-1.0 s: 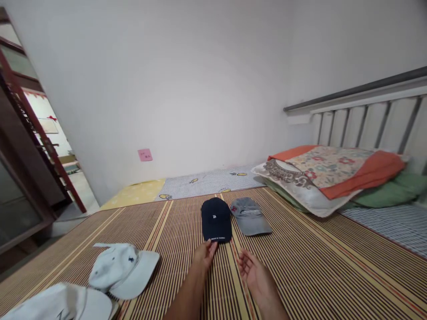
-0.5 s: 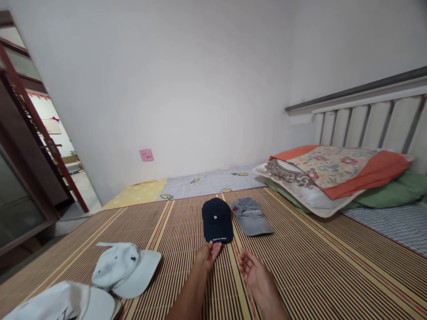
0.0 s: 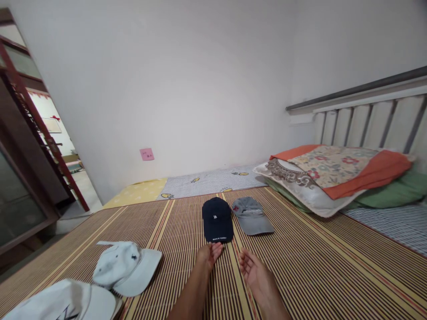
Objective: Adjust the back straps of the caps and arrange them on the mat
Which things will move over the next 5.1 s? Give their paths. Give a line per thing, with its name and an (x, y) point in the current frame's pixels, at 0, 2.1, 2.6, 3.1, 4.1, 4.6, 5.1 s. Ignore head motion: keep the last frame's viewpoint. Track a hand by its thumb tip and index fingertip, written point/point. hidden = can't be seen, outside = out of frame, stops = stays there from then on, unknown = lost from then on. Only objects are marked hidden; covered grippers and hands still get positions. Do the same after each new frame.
white cap with navy pony logo: (126, 268) (126, 268) (126, 268) (138, 264) (164, 257) (198, 252) (227, 267)
left hand: (211, 234)/(215, 236) (144, 303)/(141, 304) (149, 288)/(149, 279) unknown
right hand: (244, 250)/(243, 248) (223, 267)/(223, 266) unknown

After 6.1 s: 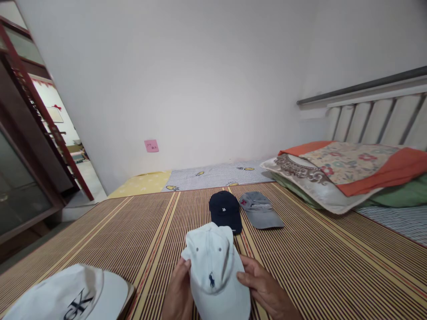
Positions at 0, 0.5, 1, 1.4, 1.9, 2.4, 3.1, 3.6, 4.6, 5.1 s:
white cap with navy pony logo: (215, 269) (209, 257) (209, 285) (215, 287) (209, 288) (222, 289) (222, 297) (221, 295) (223, 289) (222, 274)
left hand: (190, 258)/(191, 244) (181, 258)/(184, 246) (186, 257)/(190, 253) (193, 264)/(195, 262) (193, 265)/(191, 260) (195, 271)/(194, 275) (194, 258)/(195, 270) (203, 275)/(199, 267) (204, 273)/(207, 270) (205, 305)/(209, 294)
right hand: (238, 275)/(224, 261) (232, 275)/(230, 266) (228, 274)/(230, 278) (238, 267)/(235, 276) (225, 290)/(229, 290) (249, 254)/(248, 263) (251, 246)/(248, 259) (233, 273)/(249, 282) (235, 254)/(236, 261) (221, 308)/(217, 293)

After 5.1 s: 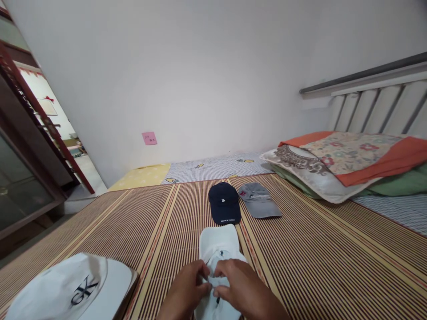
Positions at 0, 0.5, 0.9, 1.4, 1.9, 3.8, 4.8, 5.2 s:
white cap with navy pony logo: (221, 260) (222, 274) (224, 270) (227, 271) (229, 272) (224, 275) stops
left hand: (205, 288)/(208, 278) (208, 283)/(205, 283) (212, 267)/(209, 273) (209, 264)/(209, 273) (211, 267)/(214, 275) (213, 271)/(213, 275) (209, 266)/(207, 275) (210, 264)/(208, 275)
right hand: (220, 290)/(216, 277) (232, 275)/(224, 262) (238, 259)/(235, 248) (245, 253)/(238, 246) (239, 246)/(234, 240) (214, 268)/(215, 258) (221, 253)/(220, 257) (224, 258)/(228, 268)

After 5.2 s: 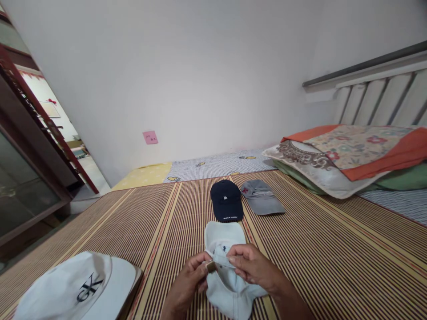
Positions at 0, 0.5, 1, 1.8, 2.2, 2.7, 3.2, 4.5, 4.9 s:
left hand: (213, 261)/(211, 273) (213, 263)/(213, 271) (214, 266)/(215, 272) (214, 263)/(213, 273) (217, 264)/(213, 275) (217, 262)/(213, 274) (217, 262)/(214, 273) (223, 269)/(213, 279) (223, 268)/(216, 279)
right hand: (226, 256)/(231, 265) (225, 262)/(231, 270) (219, 262)/(223, 270) (221, 265)/(228, 275) (223, 271)/(231, 280) (223, 270)/(231, 278) (220, 267)/(229, 276) (227, 275)/(230, 276) (228, 276)/(230, 275)

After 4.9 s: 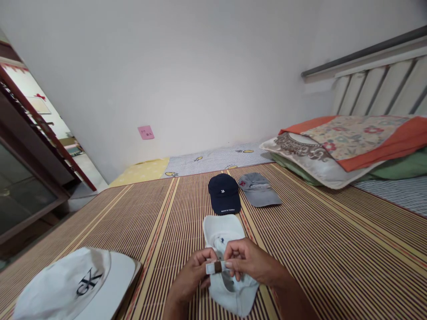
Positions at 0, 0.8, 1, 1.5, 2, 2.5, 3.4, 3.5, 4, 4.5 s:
left hand: (219, 259)/(212, 269) (218, 260)/(213, 270) (221, 260)/(215, 271) (216, 257)/(212, 270) (217, 259)/(213, 272) (220, 260)/(214, 272) (212, 277)/(218, 264) (214, 281)/(217, 269) (216, 270)/(215, 272) (221, 278)/(216, 270)
right hand: (225, 267)/(227, 266) (229, 265)/(231, 267) (225, 268)/(227, 270) (238, 264)/(236, 264) (231, 266)/(232, 267) (228, 272)/(230, 272) (230, 268)/(229, 267) (230, 267)/(229, 265) (224, 271)/(225, 270) (221, 272)/(227, 276)

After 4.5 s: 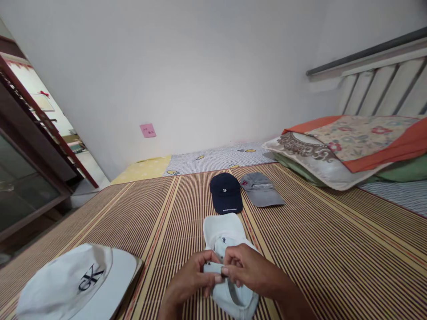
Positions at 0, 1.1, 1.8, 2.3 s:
left hand: (223, 277)/(218, 269) (226, 273)/(219, 272) (210, 256)/(212, 262) (213, 283)/(215, 264)
right hand: (223, 271)/(229, 275) (230, 252)/(230, 264) (235, 246)/(233, 256) (234, 246)/(236, 257)

